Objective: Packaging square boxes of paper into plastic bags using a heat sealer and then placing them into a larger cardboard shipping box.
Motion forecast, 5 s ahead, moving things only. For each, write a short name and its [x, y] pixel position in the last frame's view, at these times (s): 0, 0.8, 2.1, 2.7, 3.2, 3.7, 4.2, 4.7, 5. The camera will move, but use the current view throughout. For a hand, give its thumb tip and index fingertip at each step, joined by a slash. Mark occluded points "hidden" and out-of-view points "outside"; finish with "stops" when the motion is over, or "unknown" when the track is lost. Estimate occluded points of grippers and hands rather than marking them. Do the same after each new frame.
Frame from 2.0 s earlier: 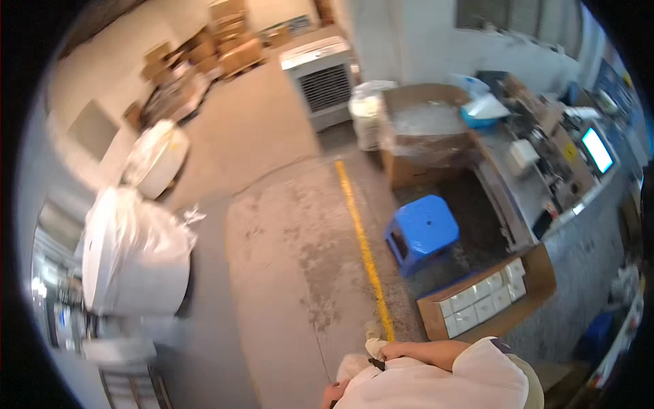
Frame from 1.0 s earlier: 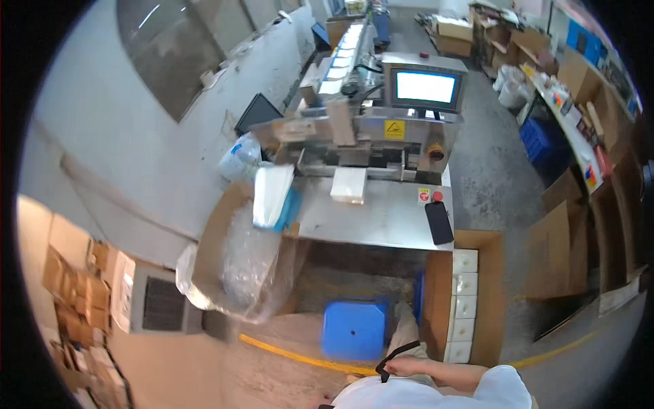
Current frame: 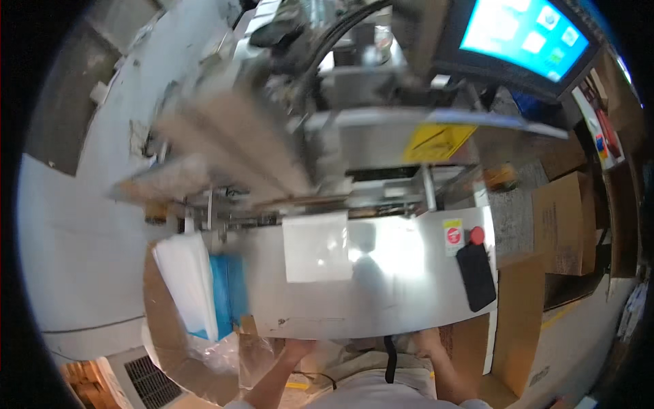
white square wrapped paper pack: [317, 246] [317, 246] [361, 356] [427, 374] [394, 389] [472, 382] [507, 305] [498, 286] [496, 281]
left hand: [319, 335]/[317, 329] [274, 285]/[284, 276] [325, 337]/[325, 328] [272, 325]/[269, 318] [297, 376]/[310, 346] [450, 370]/[450, 313] [381, 312]/[379, 295] stops
right hand: [411, 330]/[412, 321] [402, 338]/[401, 320] [374, 357]/[397, 310] [430, 374]/[468, 326] [385, 383]/[395, 375] [471, 368]/[480, 337] [505, 304]/[509, 299] [493, 289]/[500, 285] [489, 287]/[485, 289]

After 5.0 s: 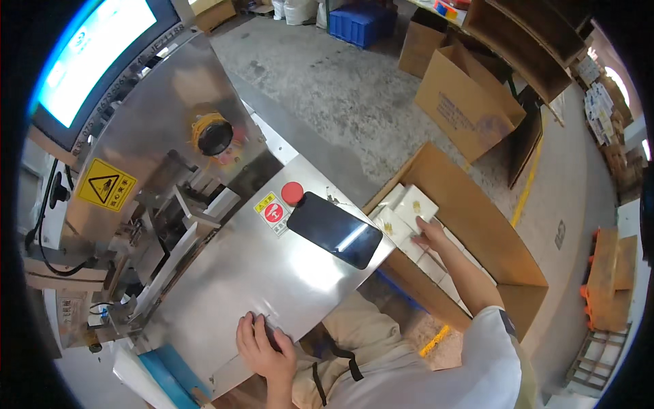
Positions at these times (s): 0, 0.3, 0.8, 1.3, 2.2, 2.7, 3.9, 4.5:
clear plastic bag: hidden hidden hidden [142, 382] [298, 392] [299, 381] [208, 322] [186, 288]
left hand: [279, 332]/[263, 319] [284, 329]/[269, 318] [173, 371]/[167, 363] [140, 392]/[139, 391] [291, 398]/[286, 390] [294, 379]/[295, 375] [172, 298]/[180, 307] [220, 305]/[195, 290]
right hand: [422, 216]/[422, 220] [420, 212]/[418, 216] [447, 251]/[439, 239] [368, 312]/[360, 291] [299, 384]/[297, 374] [293, 374]/[292, 370] [205, 277]/[210, 277] [187, 268]/[169, 245]

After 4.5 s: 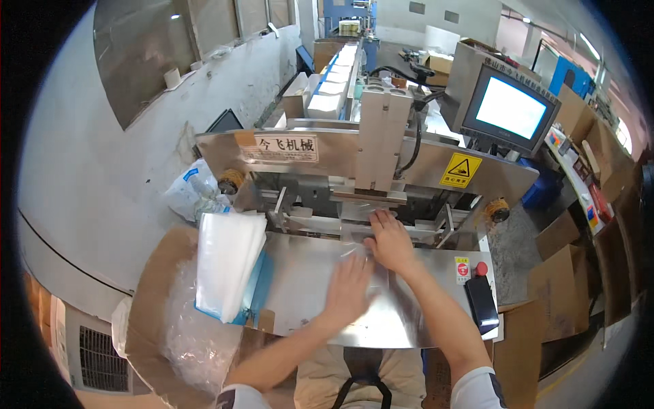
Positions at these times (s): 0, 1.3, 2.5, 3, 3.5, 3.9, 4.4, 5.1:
white square wrapped paper pack: hidden hidden [358, 253] [403, 323] [519, 360] [484, 373] hidden hidden
left hand: [377, 284]/[371, 259] [367, 315]/[335, 287] [346, 249]/[334, 248] [407, 359]/[414, 346] [382, 256]/[368, 249] [381, 240]/[367, 243] [266, 278]/[272, 267] [213, 251]/[207, 244]
right hand: [372, 241]/[377, 216] [362, 217]/[378, 202] [377, 267]/[381, 252] [429, 322]/[423, 304] [523, 370]/[535, 355] [494, 379]/[486, 379] [464, 380]/[464, 375] [504, 332]/[509, 316]

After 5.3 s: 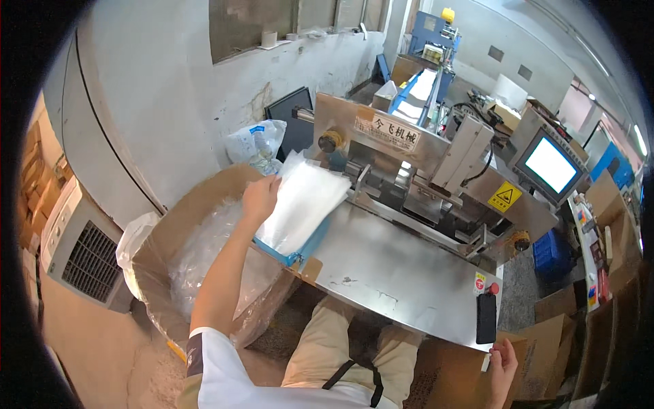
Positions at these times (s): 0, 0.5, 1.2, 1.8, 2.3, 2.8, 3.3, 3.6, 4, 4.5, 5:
clear plastic bag: [291, 194] [376, 235] [405, 332] [405, 318] [410, 261] [401, 258] [404, 232] [410, 238] [406, 242] [409, 240] hidden
left hand: [281, 182]/[278, 179] [354, 234]/[361, 224] [399, 333]/[404, 321] [387, 316]/[380, 312] [405, 238]/[400, 239] [398, 225]/[394, 225] [412, 213]/[414, 203] [408, 283]/[406, 262] [408, 295]/[403, 272] [404, 294]/[401, 272] [399, 283]/[377, 249]
right hand: [498, 353]/[505, 340] [464, 322]/[485, 297] [414, 336]/[420, 333] [427, 334]/[430, 332] [434, 257]/[434, 259] [431, 247]/[430, 251] [429, 227]/[435, 220] [423, 233]/[432, 219] [423, 229]/[433, 215] [425, 220]/[436, 209] [433, 217]/[443, 211]

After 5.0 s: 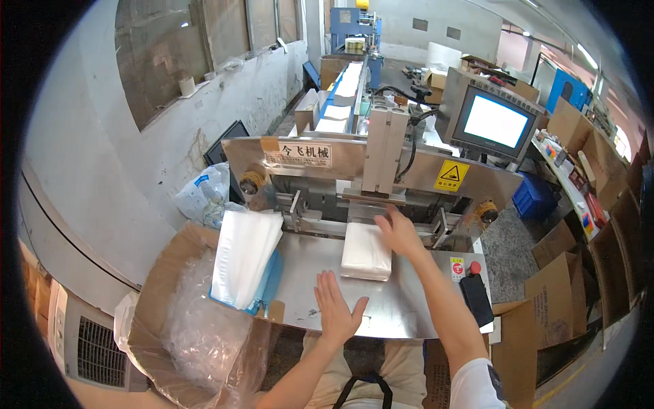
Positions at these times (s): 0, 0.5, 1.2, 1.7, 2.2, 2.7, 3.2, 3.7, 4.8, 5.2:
white square wrapped paper pack: [366, 251] [366, 251] [374, 272] [434, 316] [432, 337] [454, 354] [453, 359] [436, 356] [429, 350] [432, 334]
left hand: [366, 300]/[332, 275] [365, 298]/[335, 274] [369, 281]/[361, 275] [420, 321]/[416, 305] [449, 324]/[446, 314] [454, 328]/[451, 328] [456, 336]/[454, 334] [436, 332]/[435, 325] [435, 320]/[433, 320] [439, 290]/[436, 290]
right hand: [381, 221]/[392, 209] [400, 272]/[403, 261] [395, 283]/[398, 268] [443, 318]/[448, 294] [430, 341]/[455, 297] [444, 368]/[466, 318] [444, 369]/[460, 319] [434, 359]/[452, 314] [437, 325]/[432, 323] [441, 296]/[437, 296]

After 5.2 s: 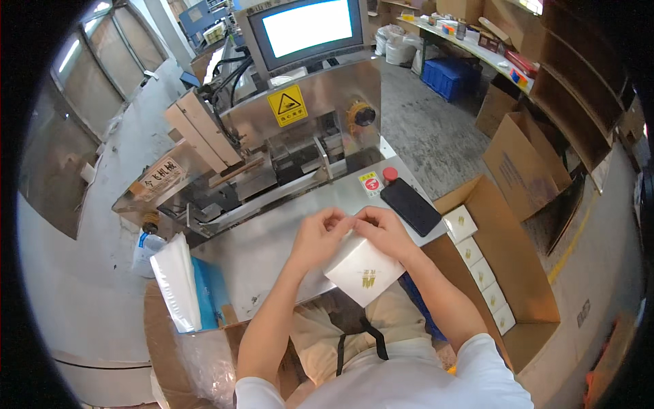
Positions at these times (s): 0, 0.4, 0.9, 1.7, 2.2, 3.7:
white square wrapped paper pack: [365, 270] [360, 269] [357, 271] [356, 263] [345, 265] [342, 265]
left hand: [349, 221]/[350, 222] [344, 219]/[345, 222] [340, 218]/[343, 221] [328, 242]/[325, 229] [337, 256]/[325, 234] [338, 221]/[346, 224]
right hand: [356, 226]/[355, 227] [348, 225]/[348, 228] [346, 226]/[345, 229] [361, 212]/[357, 216] [362, 219]/[355, 207] [341, 218]/[340, 218]

